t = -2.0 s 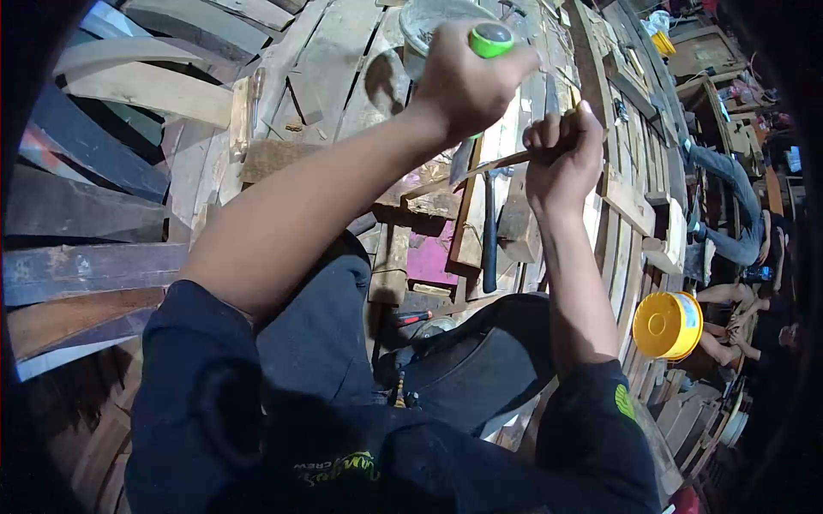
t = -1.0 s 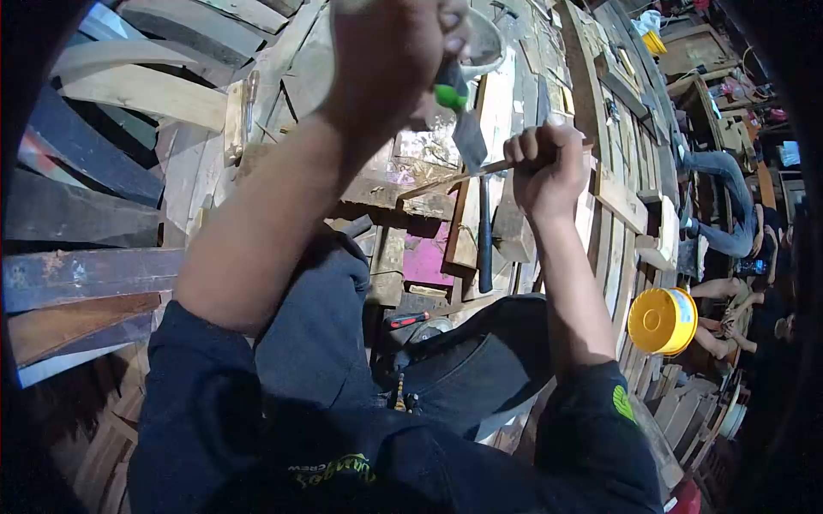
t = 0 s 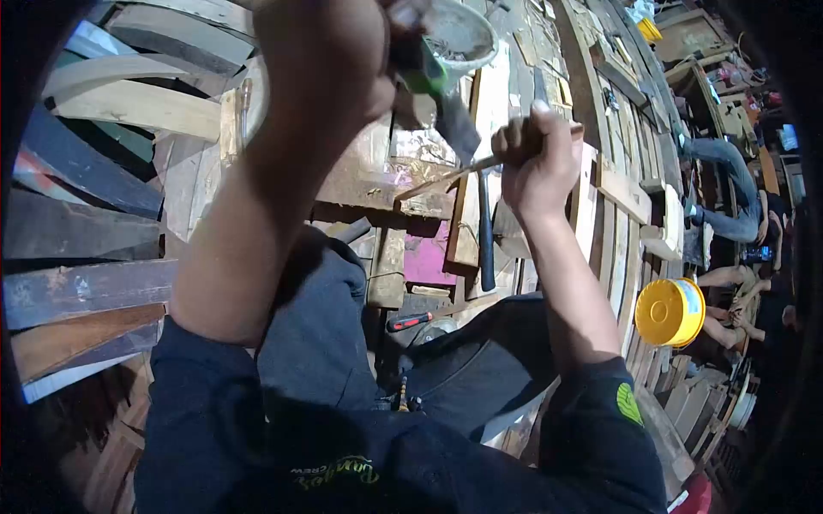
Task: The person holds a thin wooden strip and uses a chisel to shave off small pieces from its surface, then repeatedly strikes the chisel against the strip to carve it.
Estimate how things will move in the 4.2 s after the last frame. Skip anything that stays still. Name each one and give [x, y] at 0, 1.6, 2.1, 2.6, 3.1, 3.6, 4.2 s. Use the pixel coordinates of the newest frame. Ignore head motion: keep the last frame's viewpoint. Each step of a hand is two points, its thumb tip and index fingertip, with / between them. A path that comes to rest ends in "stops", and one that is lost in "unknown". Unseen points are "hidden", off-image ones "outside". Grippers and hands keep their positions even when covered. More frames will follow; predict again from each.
green-handled chisel: [431, 80] [455, 82] [427, 62] [413, 64] [408, 104] [416, 117] [414, 106]
left hand: outside outside [460, 26]/[449, 39] [451, 37]/[450, 24] [438, 13]/[453, 6] outside outside
right hand: [542, 105]/[526, 139] [550, 96]/[543, 130] [591, 103]/[575, 134] [595, 105]/[579, 140] [584, 110]/[570, 146] [593, 104]/[560, 151] [561, 100]/[548, 157]

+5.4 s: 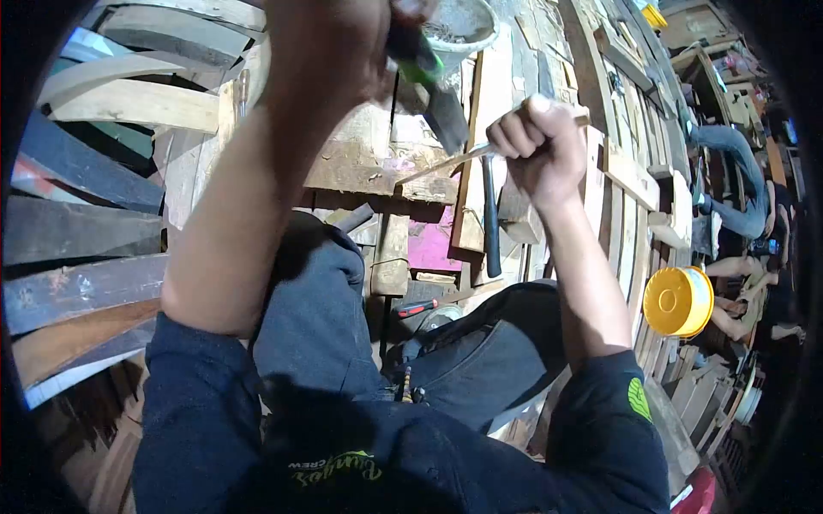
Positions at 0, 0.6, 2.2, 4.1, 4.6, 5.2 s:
green-handled chisel: [422, 67] [421, 80] [423, 79] [430, 72] [442, 85] [453, 91]
left hand: outside outside outside outside outside [473, 20]/[456, 21]
right hand: [538, 102]/[544, 148] [552, 87]/[551, 131] [559, 90]/[558, 133] [554, 93]/[555, 137] [559, 95]/[557, 135] [551, 96]/[548, 137]

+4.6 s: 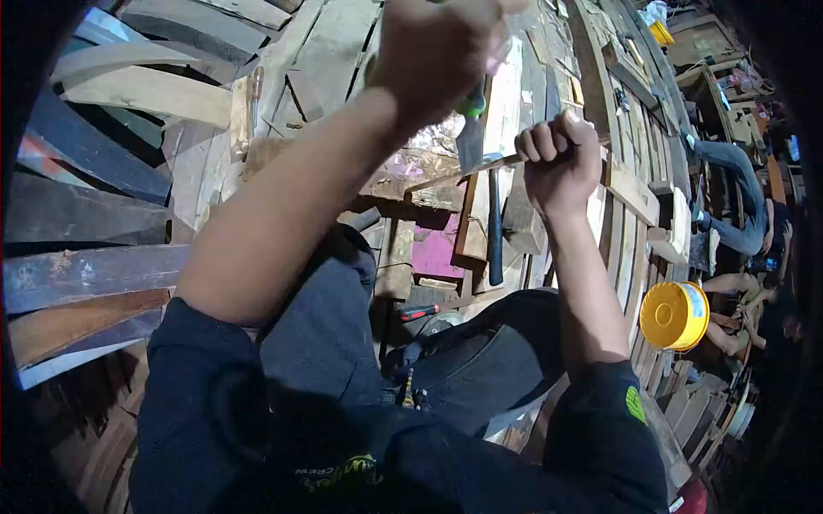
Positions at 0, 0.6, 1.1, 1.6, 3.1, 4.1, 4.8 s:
green-handled chisel: [472, 98] [473, 102] [484, 106] [476, 75] [294, 125] [276, 153] [279, 161]
thin wooden strip: [500, 162] [500, 162] [508, 162] [515, 159] [524, 139] [511, 179] [495, 158]
left hand: outside/[498, 8] [497, 36]/[480, 36] [522, 14]/[521, 32] outside [283, 81]/[286, 88] [264, 132]/[263, 134] [273, 143]/[272, 141]
right hand: [572, 112]/[568, 150] [565, 113]/[559, 151] [575, 113]/[570, 152] [579, 109]/[572, 147] [575, 91]/[555, 99] [633, 174]/[602, 150] [620, 121]/[583, 123]

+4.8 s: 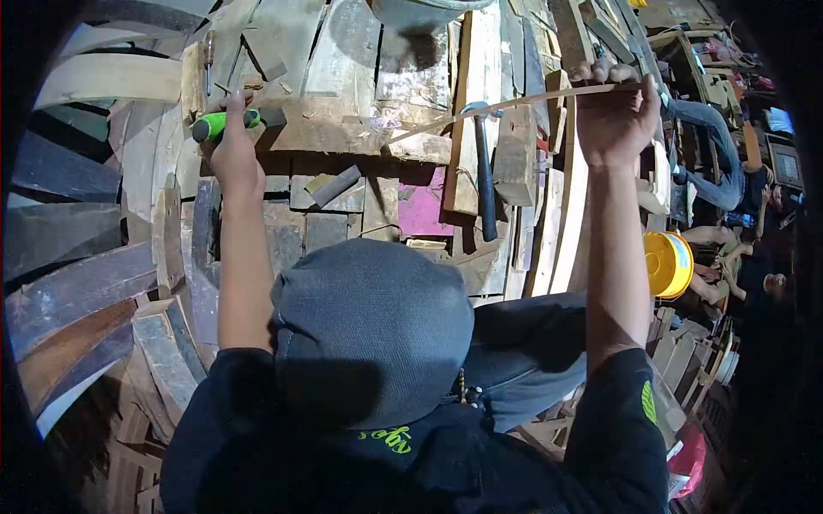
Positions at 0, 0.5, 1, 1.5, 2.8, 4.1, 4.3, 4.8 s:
green-handled chisel: [244, 120] [238, 120] [203, 100] [181, 42] [191, 59] outside outside outside
thin wooden strip: [514, 102] [449, 67] [430, 56] [416, 55] [385, 15] [532, 90] [538, 97] [541, 90]
left hand: [236, 98]/[235, 97] [224, 95]/[234, 101] [129, 71]/[180, 78] unknown
right hand: [651, 76]/[617, 73] [609, 39]/[569, 43] outside/[548, 28] outside/[531, 17] outside [627, 74]/[609, 102] [628, 82]/[608, 114] [617, 71]/[594, 100]

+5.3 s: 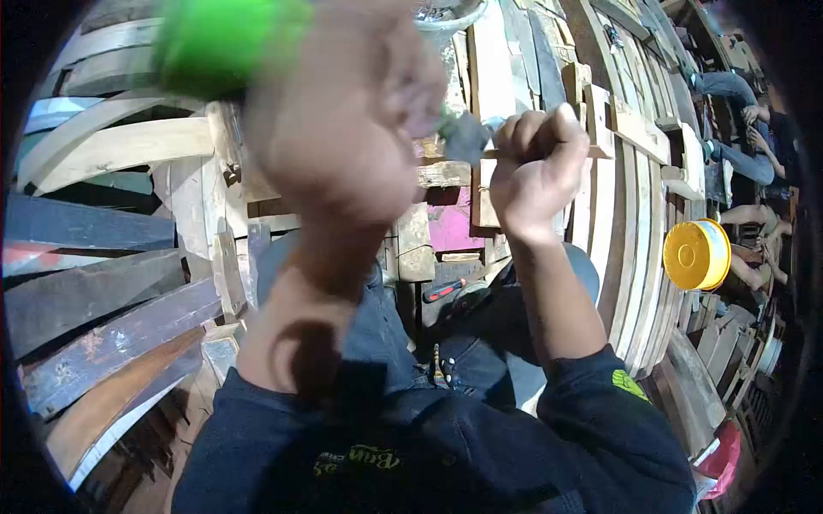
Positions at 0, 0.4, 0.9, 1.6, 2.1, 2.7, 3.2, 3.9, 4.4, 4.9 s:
green-handled chisel: [386, 100] [389, 100] [334, 111] [312, 113] [392, 120] [409, 111] [447, 108] [449, 97] [402, 84] [426, 81]
thin wooden strip: [490, 154] [491, 151] [480, 159] [473, 161] [577, 157] [569, 161] [577, 156] [497, 161] [506, 153] [517, 138]
left hand: outside/[356, 69] [435, 6]/[458, 79] outside/[392, 50] outside/[335, 89] [484, 63]/[471, 109] [503, 98]/[528, 67] [511, 84]/[499, 103] [490, 62]/[480, 77] [413, 23]/[412, 47] [461, 63]/[445, 75]
right hand: [570, 112]/[543, 151] [564, 109]/[541, 145] [552, 115]/[529, 154] [545, 116]/[522, 155] [517, 120]/[511, 119] [513, 128]/[500, 126] [539, 113]/[507, 151] [589, 112]/[567, 154] [602, 108]/[587, 142] [645, 112]/[628, 139]

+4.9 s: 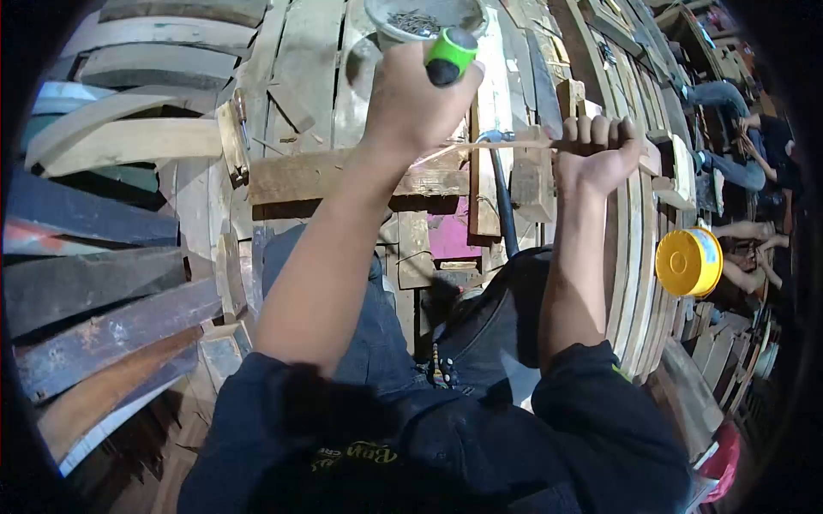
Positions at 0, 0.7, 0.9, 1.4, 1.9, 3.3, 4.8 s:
green-handled chisel: [437, 90] [466, 111] [471, 110] [469, 105] [486, 118] [473, 105] [482, 118]
thin wooden strip: [514, 144] [513, 103] [511, 98] [507, 80] [490, 62] [545, 139] [524, 131]
left hand: [467, 75]/[453, 86] [488, 120]/[472, 95] [495, 121]/[484, 92] [495, 111]/[482, 94] [520, 125]/[503, 124] [514, 113]/[508, 93] [534, 135]/[519, 109]
right hand: [628, 118]/[614, 143] [668, 161]/[650, 176] [661, 161]/[645, 175] [664, 168]/[647, 185] [645, 165]/[635, 181] [615, 120]/[609, 89] [500, 153]/[518, 98]

